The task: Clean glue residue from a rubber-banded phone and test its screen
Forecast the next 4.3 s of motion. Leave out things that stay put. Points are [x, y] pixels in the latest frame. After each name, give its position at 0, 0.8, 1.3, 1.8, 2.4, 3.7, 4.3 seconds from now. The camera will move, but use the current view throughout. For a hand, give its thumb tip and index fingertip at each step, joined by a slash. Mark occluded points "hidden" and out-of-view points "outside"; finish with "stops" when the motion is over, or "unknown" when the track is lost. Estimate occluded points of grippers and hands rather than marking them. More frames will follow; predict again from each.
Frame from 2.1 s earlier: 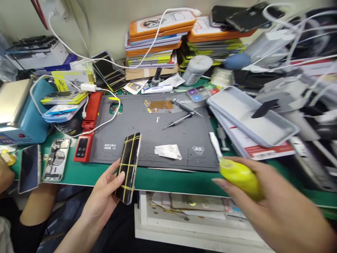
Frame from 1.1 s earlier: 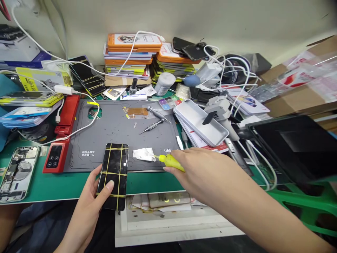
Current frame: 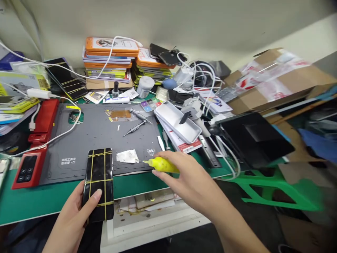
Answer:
rubber-banded phone: [99, 184] [98, 190] [97, 192] [100, 190] [93, 184] [74, 183] [62, 182]
yellow squeeze bottle: [165, 165] [191, 168] stops
small white cleaning wipe: [127, 157] [127, 157] [122, 162] [105, 179] [104, 183] [97, 209] [89, 217]
left hand: [102, 183]/[99, 172] [105, 183]/[102, 180] [99, 186]/[101, 182] [102, 188]/[98, 173] [99, 189]/[91, 171] [81, 188]/[72, 172] [68, 186]/[64, 176]
right hand: [158, 169]/[157, 158] [191, 179]/[218, 167] [129, 155]/[130, 158] [102, 174]/[111, 172] [101, 168]/[111, 176] [95, 201]/[102, 209] [85, 207]/[96, 216]

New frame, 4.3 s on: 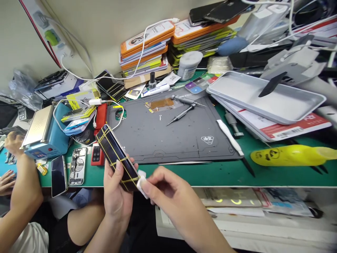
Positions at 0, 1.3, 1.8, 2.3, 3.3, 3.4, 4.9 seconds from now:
rubber-banded phone: [118, 157] [133, 155] [134, 162] [131, 161] [136, 168] [136, 169] [141, 171]
small white cleaning wipe: [142, 183] [140, 189] [142, 189] [139, 188] [153, 175] [159, 168] [128, 186]
left hand: [123, 159]/[118, 154] [111, 150]/[143, 144] [119, 156]/[144, 151] [117, 156]/[141, 150] [118, 158]/[139, 153] [118, 159]/[138, 153] [127, 166]/[128, 148]
right hand: [138, 174]/[147, 186] [149, 191]/[141, 195] [147, 191]/[149, 196] [142, 190]/[142, 195] [159, 171]/[167, 174] [163, 163]/[170, 166] [136, 188]/[142, 199]

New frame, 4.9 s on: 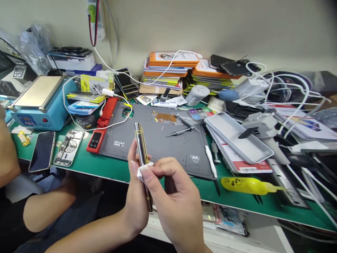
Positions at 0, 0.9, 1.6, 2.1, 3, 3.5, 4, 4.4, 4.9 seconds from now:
rubber-banded phone: [143, 165] [141, 168] [134, 151] [136, 150] [151, 179] [135, 192] [114, 209] [133, 190] [143, 200]
small white cleaning wipe: [144, 171] [139, 157] [152, 165] [152, 173] [159, 142] [147, 149] [136, 155] [155, 148] [137, 182]
left hand: [133, 157]/[135, 142] [131, 167]/[131, 149] [144, 147]/[131, 136] [141, 141]/[129, 136] [162, 172]/[144, 147] unknown
right hand: [145, 176]/[149, 187] [141, 157]/[145, 169] [152, 165]/[157, 174] [155, 179]/[151, 182] [161, 145]/[164, 150] unknown

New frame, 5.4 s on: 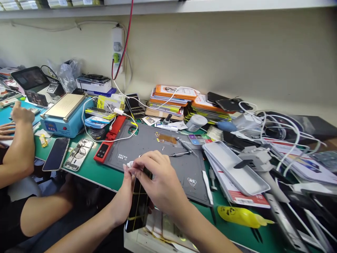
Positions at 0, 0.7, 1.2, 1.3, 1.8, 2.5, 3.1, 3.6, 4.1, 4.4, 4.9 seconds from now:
rubber-banded phone: [138, 200] [142, 199] [135, 204] [136, 209] [137, 201] [140, 201] [145, 205] [142, 198] [153, 195] [155, 195] [149, 197]
small white cleaning wipe: [131, 167] [141, 154] [156, 176] [137, 181] [160, 167] [180, 169] [164, 177] [164, 166] [169, 185] [168, 187] [159, 192]
left hand: [126, 162]/[154, 173] [131, 167]/[161, 192] [121, 192]/[149, 197] [123, 192]/[148, 199] [119, 173]/[157, 207] [137, 170]/[150, 186] [144, 172]/[151, 192] [145, 169]/[152, 187] [152, 171]/[158, 183] [152, 171]/[161, 184] [148, 170]/[156, 182]
right hand: [134, 159]/[135, 162] [144, 157]/[145, 162] [157, 173]/[161, 180] [145, 178]/[147, 182] [163, 166]/[161, 167] [183, 166]/[180, 168] [163, 179]/[163, 182] [165, 167]/[163, 169] [171, 188]/[172, 194] [170, 189]/[170, 195] [161, 192]/[163, 199]

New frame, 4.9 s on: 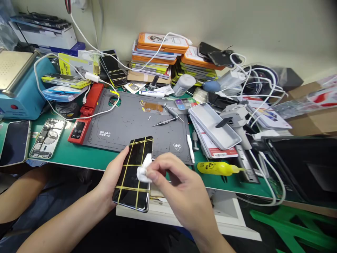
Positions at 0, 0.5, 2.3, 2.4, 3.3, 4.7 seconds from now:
rubber-banded phone: [134, 174] [135, 163] [144, 186] [143, 186] [149, 184] [158, 199]
small white cleaning wipe: [144, 170] [146, 191] [188, 141] [190, 143] [188, 150] [172, 164]
left hand: [132, 147]/[141, 158] [126, 142]/[139, 156] [139, 157]/[153, 189] [138, 157]/[150, 186] [151, 173]/[159, 186] [139, 157]/[179, 195]
right hand: [147, 169]/[149, 177] [146, 189]/[149, 197] [198, 135]/[186, 141] [202, 138]/[189, 143] [194, 139]/[178, 146] [170, 153]/[169, 162]

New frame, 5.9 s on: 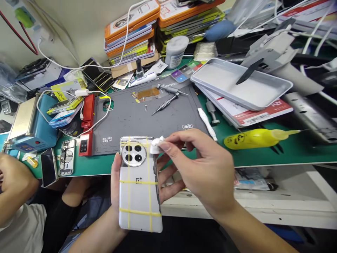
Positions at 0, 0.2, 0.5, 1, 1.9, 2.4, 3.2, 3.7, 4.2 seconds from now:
rubber-banded phone: [140, 183] [138, 179] [137, 175] [136, 174] [131, 167] [131, 168] [131, 169] [128, 170] [126, 164]
small white cleaning wipe: [156, 145] [150, 150] [145, 163] [127, 166] [128, 200] [153, 188] [152, 194] [137, 212] [131, 206]
left hand: [121, 150]/[161, 145] [118, 149]/[156, 142] [120, 148]/[154, 141] [123, 146]/[151, 144] [114, 143]/[144, 136] [111, 143]/[144, 134] [110, 142]/[146, 133] [106, 144]/[140, 136] [104, 147]/[135, 137]
right hand: [162, 141]/[164, 145] [152, 149]/[153, 154] [144, 163]/[148, 167] [130, 162]/[129, 164] [134, 205]/[129, 211] [154, 188]/[156, 197] [154, 196]/[152, 202] [142, 216]/[133, 222] [131, 207]/[129, 210]

